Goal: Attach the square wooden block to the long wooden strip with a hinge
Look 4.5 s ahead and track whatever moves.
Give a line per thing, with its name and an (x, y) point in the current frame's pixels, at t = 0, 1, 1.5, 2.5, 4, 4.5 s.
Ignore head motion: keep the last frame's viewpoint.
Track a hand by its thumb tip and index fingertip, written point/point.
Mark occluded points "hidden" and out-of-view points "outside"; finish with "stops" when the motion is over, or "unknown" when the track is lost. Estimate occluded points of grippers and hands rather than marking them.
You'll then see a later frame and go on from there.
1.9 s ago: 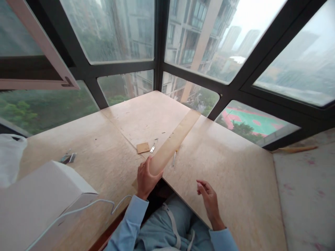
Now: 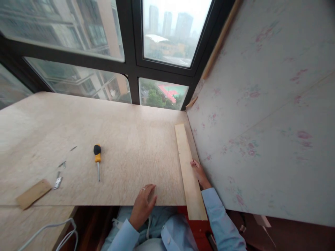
small metal hinge: (58, 183) (58, 183) (58, 183) (55, 185) (163, 182) (170, 186)
left hand: (154, 196)/(155, 187) (149, 207)/(153, 195) (82, 189)/(85, 182) (53, 190)/(51, 185) (161, 183)/(161, 180) (171, 189)/(169, 184)
right hand: (191, 161)/(187, 161) (183, 171)/(190, 166) (183, 173)/(187, 168) unknown

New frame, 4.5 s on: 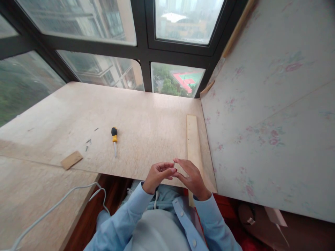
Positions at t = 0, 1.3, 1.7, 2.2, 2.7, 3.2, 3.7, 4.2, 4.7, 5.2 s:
small metal hinge: (174, 167) (172, 173) (172, 173) (170, 174) (166, 171) (160, 172) (152, 171) (151, 169) (160, 165) (177, 155)
left hand: (175, 169)/(174, 166) (172, 173)/(173, 170) (174, 175)/(173, 172) (171, 175)/(171, 173) (164, 172)/(165, 169) (159, 171)/(164, 170) (151, 168)/(157, 169) (153, 170)/(154, 168) (163, 166)/(161, 164) (177, 156)/(176, 156)
right hand: (174, 173)/(173, 160) (173, 180)/(174, 166) (173, 181)/(175, 166) (171, 181)/(174, 165) (169, 179)/(172, 164) (163, 179)/(163, 165) (155, 178)/(155, 165) (156, 177)/(155, 164) (165, 173)/(164, 160) (179, 162)/(179, 150)

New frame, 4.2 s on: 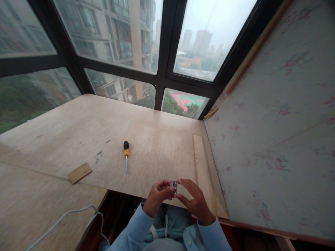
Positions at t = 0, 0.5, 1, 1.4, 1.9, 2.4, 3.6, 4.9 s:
small metal hinge: (173, 187) (180, 183) (192, 175) (196, 164) (195, 160) stops
left hand: (174, 188)/(173, 186) (183, 184)/(178, 182) (194, 174)/(191, 174) (196, 164)/(193, 163) (195, 161)/(193, 159) (193, 161)/(194, 161) (194, 164)/(195, 162) (194, 165)/(195, 163)
right hand: (177, 195)/(178, 182) (183, 192)/(183, 178) (195, 181)/(195, 169) (198, 166)/(197, 158) (198, 161)/(197, 154) (198, 163)/(196, 156) (196, 165)/(195, 159) (197, 166)/(199, 157)

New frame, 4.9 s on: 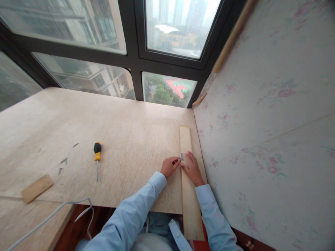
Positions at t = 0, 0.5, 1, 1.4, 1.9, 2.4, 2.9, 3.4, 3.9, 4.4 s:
square wooden block: (37, 188) (37, 188) (37, 188) (37, 188) (39, 188) (42, 188) (75, 181) (128, 167) (170, 164) (175, 162)
left hand: (178, 162)/(181, 159) (176, 164)/(179, 161) (162, 168)/(163, 165) (106, 167)/(108, 163) (44, 187)/(44, 179) (52, 186)/(30, 184) (81, 180)/(64, 174) (135, 173)/(125, 159) (173, 173)/(171, 158) (177, 169)/(174, 157)
right hand: (182, 164)/(184, 153) (180, 170)/(189, 156) (180, 172)/(188, 159) (181, 173)/(189, 159) (172, 182)/(181, 167) (150, 187)/(152, 171) (149, 189)/(149, 175) (158, 189)/(157, 175) (182, 176)/(180, 164) (179, 167)/(178, 156)

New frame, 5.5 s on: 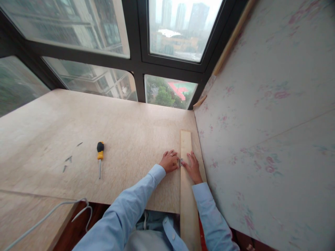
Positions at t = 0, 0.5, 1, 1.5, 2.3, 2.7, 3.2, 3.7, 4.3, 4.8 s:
square wooden block: (177, 160) (166, 161) (154, 162) (141, 163) stops
small dark screw: (65, 168) (65, 168) (65, 168) (65, 168) (61, 171) (62, 167) (86, 165) (141, 173) (186, 165) (182, 167)
left hand: (177, 168)/(179, 160) (159, 168)/(163, 157) (150, 170)/(152, 157) (88, 163)/(86, 158) (61, 171)/(63, 172) (62, 168)/(66, 168) (85, 168)/(88, 163) (139, 176)/(140, 172) (176, 175)/(173, 170) (183, 172)/(179, 171)
right hand: (183, 161)/(187, 154) (183, 161)/(186, 155) (183, 162)/(187, 155) (183, 163)/(187, 155) (184, 162)/(187, 156) (186, 161)/(190, 154) (150, 175)/(151, 161) (141, 176)/(140, 172) (188, 163)/(186, 163) (184, 170)/(181, 165)

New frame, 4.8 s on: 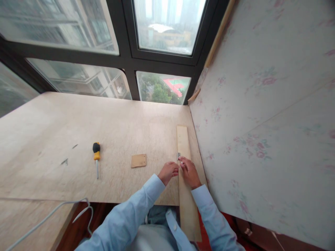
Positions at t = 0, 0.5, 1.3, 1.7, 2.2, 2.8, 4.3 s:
small metal hinge: (179, 155) (179, 155) (180, 156) (180, 155) (180, 155) (180, 155) (172, 159)
small dark screw: (180, 161) (180, 161) (181, 160) (182, 159) (181, 159) (182, 154) (171, 159)
left hand: (181, 166)/(176, 165) (183, 163)/(179, 164) (182, 154)/(181, 159) (181, 155)/(181, 160) (179, 155)/(180, 162) (179, 155)/(179, 162) (171, 160)/(172, 167)
right hand: (181, 164)/(178, 159) (183, 165)/(180, 160) (184, 165)/(181, 163) (185, 164)/(182, 162) (183, 164)/(181, 160) (183, 151)/(183, 151) (171, 158)/(171, 160)

